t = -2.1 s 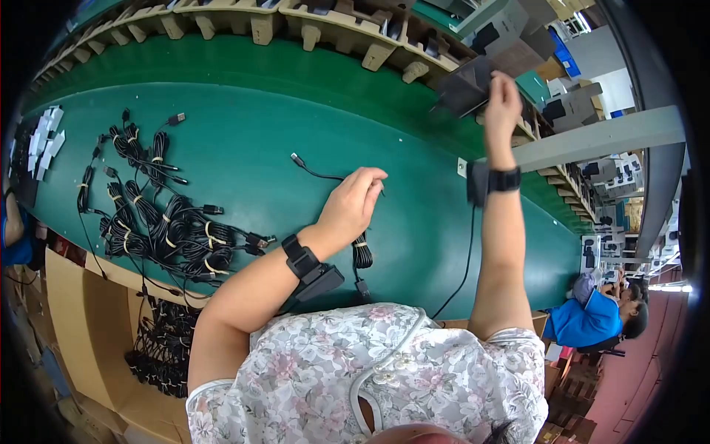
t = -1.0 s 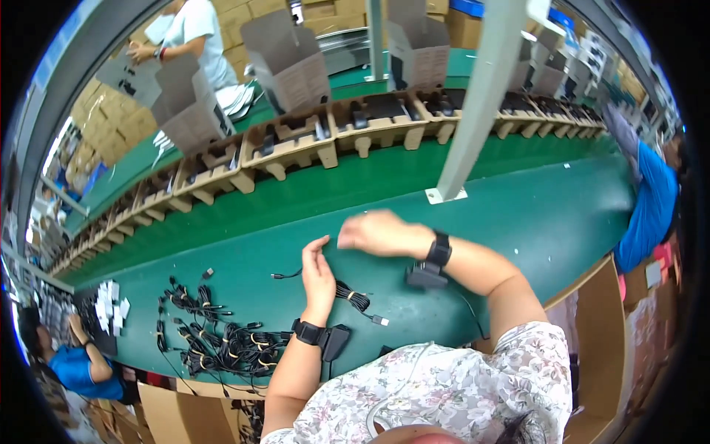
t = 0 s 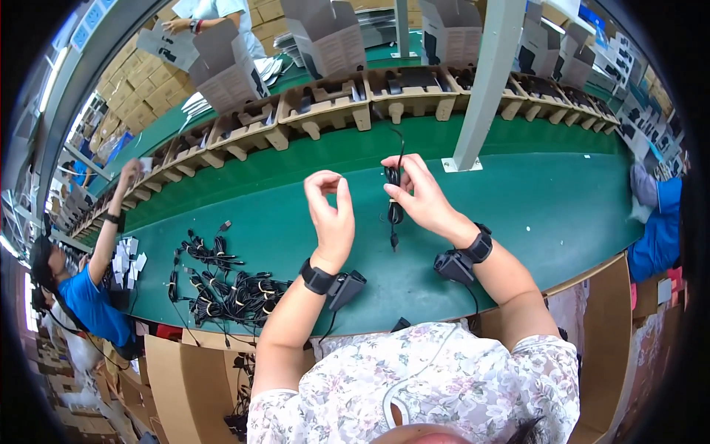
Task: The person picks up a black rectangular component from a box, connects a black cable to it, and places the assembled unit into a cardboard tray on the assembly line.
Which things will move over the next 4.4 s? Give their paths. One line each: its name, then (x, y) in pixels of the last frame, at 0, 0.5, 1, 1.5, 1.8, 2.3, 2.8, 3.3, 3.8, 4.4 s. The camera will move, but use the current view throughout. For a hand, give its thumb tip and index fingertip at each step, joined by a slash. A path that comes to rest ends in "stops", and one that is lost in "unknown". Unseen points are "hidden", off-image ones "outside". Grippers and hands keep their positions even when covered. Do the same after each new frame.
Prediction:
coiled black cable: (394, 198) (360, 191) (314, 225) (375, 67) hidden hidden hidden hidden hidden hidden
stack of black rectangular components: hidden hidden hidden hidden hidden hidden hidden hidden (531, 349) (518, 361)
left hand: (345, 184)/(333, 168) (365, 185)/(385, 185) (326, 221)/(338, 221) (318, 254)/(315, 241) (316, 257)/(314, 243) (310, 261)/(310, 250) (302, 262)/(303, 250) (295, 255)/(298, 248) (267, 245)/(269, 240) (259, 230)/(256, 228)
right hand: (392, 188)/(389, 164) (371, 186)/(366, 159) (365, 233)/(343, 214) (392, 64)/(400, 65) (391, 66)/(401, 64) (398, 76)/(404, 75) (378, 84)/(388, 81) (362, 94)/(377, 83) (575, 291)/(575, 279) (506, 368)/(530, 352)

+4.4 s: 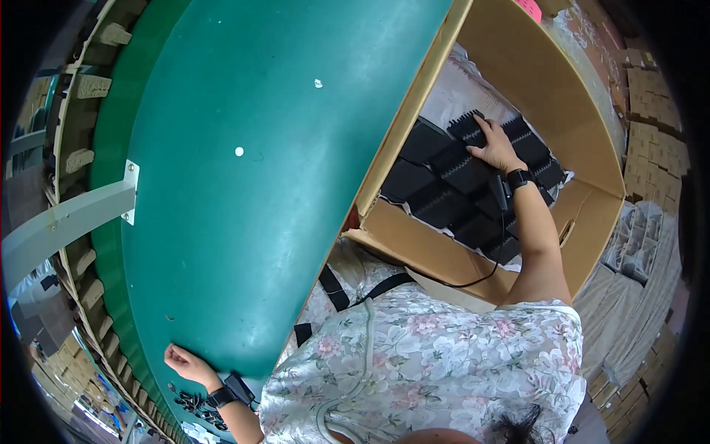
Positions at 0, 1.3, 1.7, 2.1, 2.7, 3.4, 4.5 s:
stack of black rectangular components: (473, 130) (158, 302) (154, 289) (183, 276) (191, 260) stops
black rectangular component: hidden hidden hidden (145, 279) (121, 337) (53, 114) hidden
left hand: (173, 346)/(172, 345) (182, 354)/(149, 361) (202, 343)/(159, 347) (210, 339)/(168, 335) (151, 349)/(139, 335) (179, 338)/(162, 336) (167, 330)/(156, 325)
right hand: (469, 152)/(476, 115) (171, 315)/(133, 317) (179, 304)/(134, 316) (167, 285)/(126, 272) (105, 333)/(102, 330) (45, 113)/(42, 113) (179, 394)/(174, 387)

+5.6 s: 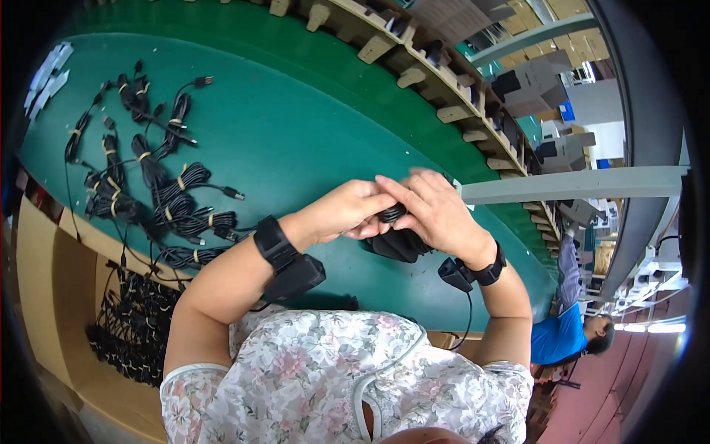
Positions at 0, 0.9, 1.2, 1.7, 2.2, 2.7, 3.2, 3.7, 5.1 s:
black rectangular component: hidden hidden hidden hidden (455, 201) (466, 197) (481, 142) (497, 105) (495, 102)
black rectangular component: hidden hidden hidden hidden hidden hidden (450, 158) (450, 158) (401, 187)
left hand: (393, 196)/(396, 211) (371, 182)/(372, 180) stops
right hand: (401, 209)/(389, 186) (491, 104)/(499, 110) (494, 99)/(499, 103) (496, 107)/(498, 107) (459, 207)/(466, 195) (475, 206)/(483, 196) (493, 138)/(499, 131) (502, 106)/(508, 111) (494, 101)/(508, 103)

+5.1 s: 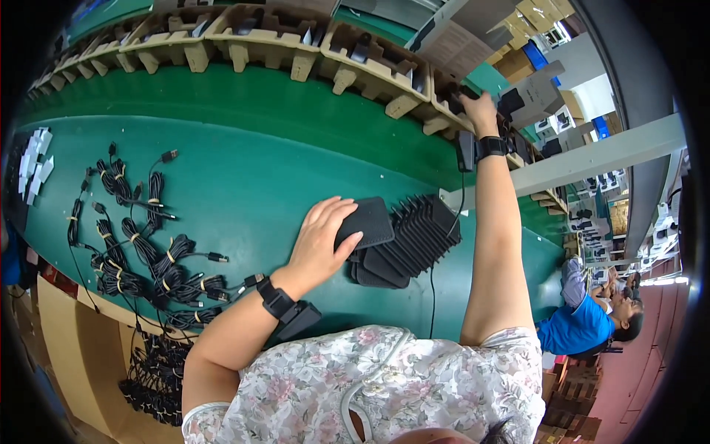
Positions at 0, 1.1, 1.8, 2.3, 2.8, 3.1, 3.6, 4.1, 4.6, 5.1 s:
black rectangular component: (366, 223) (345, 224) (363, 226) (359, 224) (355, 221) (351, 220) (351, 220) (351, 220) (358, 224) (342, 190)
coiled black cable: (172, 255) (172, 255) (172, 255) (216, 225) (351, 184) (354, 266) hidden hidden hidden hidden
left hand: (358, 236)/(354, 207) (338, 236)/(341, 214) (348, 226)/(352, 207) (358, 235)/(368, 217) (345, 198)/(362, 187) (369, 243)/(377, 253) (354, 226)/(358, 219) (337, 221)/(344, 215) (353, 242)/(345, 203) (348, 228)/(320, 172)
right hand: (464, 94)/(479, 91) (484, 116)/(486, 118) (271, 134)/(254, 126) (249, 214)/(228, 203) (370, 209)/(367, 175) (354, 254)/(332, 233) (499, 89)/(505, 89) (470, 93)/(478, 95) (483, 106)/(488, 108) (369, 186)/(364, 174)

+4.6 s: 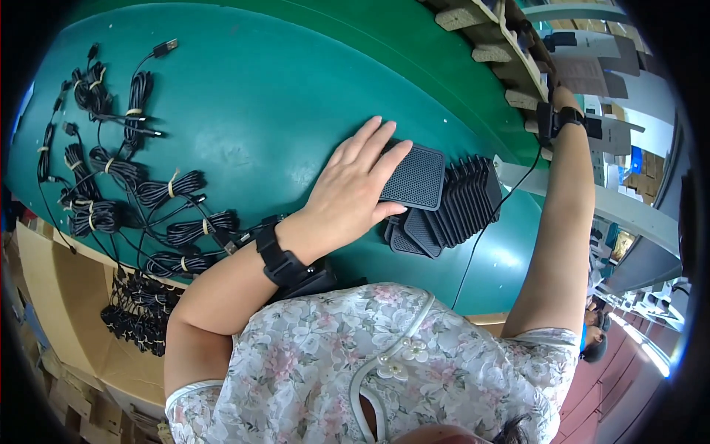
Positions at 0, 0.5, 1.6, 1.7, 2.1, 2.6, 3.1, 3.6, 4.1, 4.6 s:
black rectangular component: (413, 175) (408, 129) (570, 76) (566, 86) hidden hidden hidden hidden hidden hidden
coiled black cable: (171, 186) (171, 186) (171, 186) (171, 186) (171, 186) (171, 186) (160, 185) (412, 83) (496, 179) (428, 245)
left hand: (395, 192)/(401, 143) (396, 175)/(390, 100) (386, 182)/(399, 127) (385, 184)/(398, 129) (377, 181)/(390, 128) (389, 179)/(398, 137) (417, 177)/(423, 138) (451, 229)/(454, 175) (430, 176)/(443, 140) (441, 218)/(428, 236)
right hand: (552, 83)/(555, 86) (441, 134)/(433, 114) (588, 80)/(590, 74) (586, 78)/(589, 74) (564, 58)/(567, 56) (552, 52)/(554, 54) (180, 177)/(177, 161) (428, 106)/(423, 76) (501, 186)/(504, 157) (426, 233)/(412, 193)

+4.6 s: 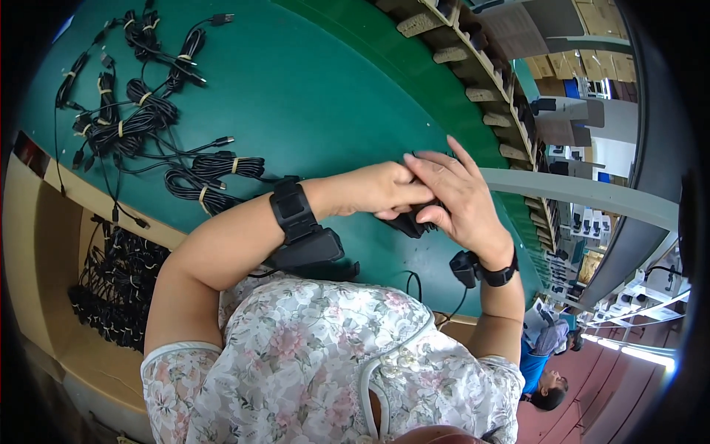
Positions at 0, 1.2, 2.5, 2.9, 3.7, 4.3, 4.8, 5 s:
black rectangular component: hidden hidden (465, 184) (450, 187) (480, 151) (537, 101) (522, 107) (518, 98)
left hand: (434, 187)/(421, 207) (400, 159)/(390, 150) (395, 159)/(389, 150) (397, 154)/(392, 140) (402, 161)/(403, 138) (393, 165)/(396, 142) (396, 168)/(399, 145) (389, 164)/(393, 142)
right hand: (421, 198)/(415, 156) (522, 94)/(528, 95) (453, 198)/(465, 167) (441, 189)/(460, 161) (504, 142)/(508, 135) (547, 104)/(552, 103) (524, 123)/(525, 115) (519, 112)/(528, 117)

